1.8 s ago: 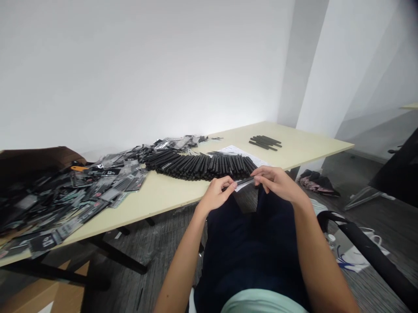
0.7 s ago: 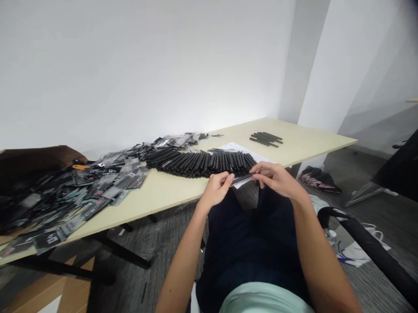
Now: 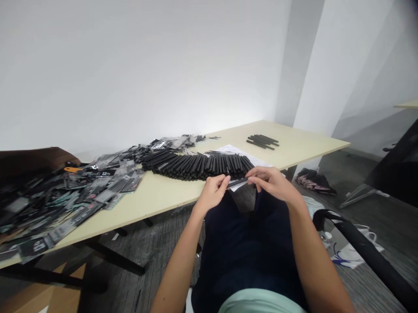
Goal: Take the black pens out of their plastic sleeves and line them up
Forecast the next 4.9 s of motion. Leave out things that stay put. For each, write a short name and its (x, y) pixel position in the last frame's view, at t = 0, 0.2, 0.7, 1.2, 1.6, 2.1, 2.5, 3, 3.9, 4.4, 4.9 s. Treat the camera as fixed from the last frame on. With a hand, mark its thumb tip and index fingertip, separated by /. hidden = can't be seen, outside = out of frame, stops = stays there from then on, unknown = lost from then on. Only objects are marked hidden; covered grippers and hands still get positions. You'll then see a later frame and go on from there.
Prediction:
left hand: (230, 177)/(223, 190) (230, 176)/(223, 189) (230, 176)/(224, 190) (230, 177)/(224, 190) (230, 177)/(223, 190) (230, 177)/(224, 189) (230, 176)/(224, 189) (230, 176)/(225, 190) (234, 183)/(231, 185) (236, 187)/(235, 183) (234, 184)/(234, 183)
right hand: (248, 178)/(247, 177) (247, 176)/(250, 183) (246, 178)/(244, 179) (244, 174)/(253, 191) (245, 173)/(253, 188) (242, 177)/(245, 183) (244, 179)/(241, 177) (245, 176)/(248, 185) (248, 172)/(250, 179) (249, 173)/(257, 187) (247, 176)/(254, 189)

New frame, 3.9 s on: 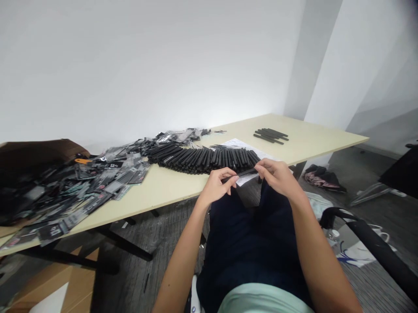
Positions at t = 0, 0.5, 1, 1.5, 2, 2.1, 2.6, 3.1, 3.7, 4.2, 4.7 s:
black pen: (242, 174) (241, 176) (240, 175) (191, 150) (192, 158) (193, 159) hidden hidden hidden hidden hidden
left hand: (240, 177)/(237, 179) (243, 181)/(241, 177) (240, 178)/(240, 177) (192, 154)/(189, 149) (196, 157)/(195, 157) (197, 157)/(196, 158) (181, 154)/(191, 154) (181, 152)/(192, 163) unknown
right hand: (255, 166)/(257, 174) (257, 167)/(264, 182) (255, 170)/(261, 183) (262, 159)/(259, 172) (262, 158)/(257, 173) (263, 157)/(258, 173) (271, 153)/(267, 154) (260, 158)/(255, 158) (256, 158)/(254, 154) (267, 152)/(264, 149) (264, 139)/(276, 133)

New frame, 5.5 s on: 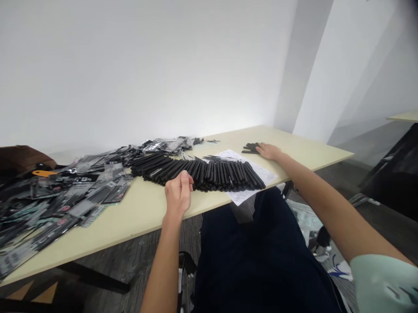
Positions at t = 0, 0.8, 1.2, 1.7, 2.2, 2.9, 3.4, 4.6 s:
small bunch of black pens: (255, 148) (271, 157) (274, 159) (283, 165) stops
black pen: hidden hidden hidden (264, 164) (225, 189) (223, 195) (225, 197) (229, 197)
left hand: (186, 172)/(193, 184) (190, 172)/(196, 185) (190, 173)/(196, 186) (192, 173)/(196, 187) (224, 194)/(219, 185) (229, 200)/(218, 197) (230, 200)/(229, 198) (228, 196)/(222, 200)
right hand: (257, 147)/(259, 144) (270, 156)/(273, 154) (268, 160)/(269, 159) (266, 163)/(265, 165) (237, 192)/(227, 187) (230, 199)/(225, 196) (233, 200)/(231, 201) (240, 197)/(233, 195)

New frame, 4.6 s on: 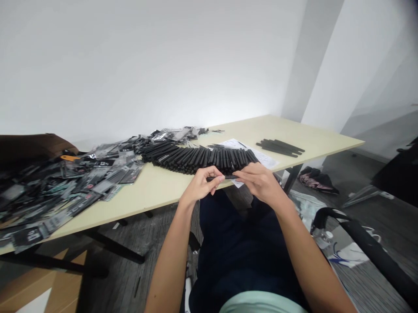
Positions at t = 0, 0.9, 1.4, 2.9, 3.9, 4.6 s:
right hand: (239, 177)/(232, 176) (235, 179)/(237, 182) (238, 174)/(245, 184) (237, 176)/(242, 185) (235, 180)/(237, 187) (244, 181)/(244, 178)

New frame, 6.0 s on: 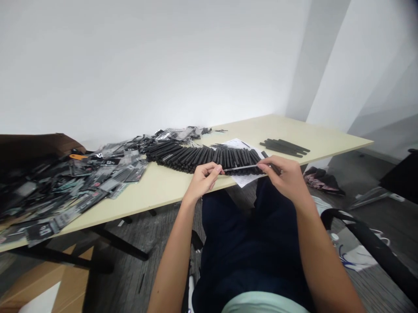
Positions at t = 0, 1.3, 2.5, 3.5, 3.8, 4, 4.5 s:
black pen: (213, 171) (212, 182) (212, 182) (212, 181) (215, 178) (218, 178) (219, 176)
thin pen refill: (240, 168) (197, 133) hidden hidden hidden hidden hidden
thin pen refill: hidden hidden hidden (231, 135) (238, 140) (238, 168) (236, 175)
left hand: (223, 167)/(223, 175) (223, 178)/(221, 186) (223, 179)/(222, 186) (225, 178)/(223, 186) (229, 178)/(226, 180) (231, 181)/(229, 178) (232, 180)/(230, 176)
right hand: (261, 165)/(259, 168) (196, 130)/(197, 131) (221, 153)/(226, 149) (226, 133)/(227, 135) (235, 140)/(235, 144) (245, 166)/(242, 169) (245, 173)/(243, 176)

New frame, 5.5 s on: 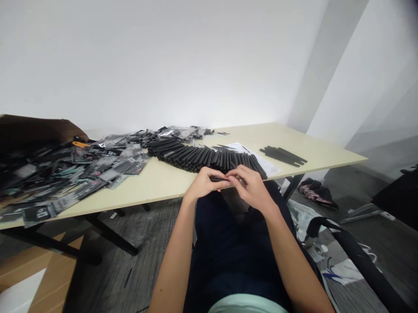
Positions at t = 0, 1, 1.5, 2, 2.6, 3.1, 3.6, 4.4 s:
black pen: (222, 179) (212, 173) (223, 175) (230, 178) stops
left hand: (232, 184)/(231, 182) (225, 170)/(221, 175) (228, 175)/(225, 178) (232, 183)/(227, 181) (233, 183)/(228, 181) (232, 184)/(227, 182) (232, 182)/(228, 182) (231, 178)/(225, 184)
right hand: (231, 177)/(226, 180) (249, 169)/(245, 162) (246, 177)/(238, 170) (238, 181)/(232, 177) (237, 180)/(229, 179) (235, 180)/(230, 180) (235, 179)/(234, 184) (233, 176)/(236, 186)

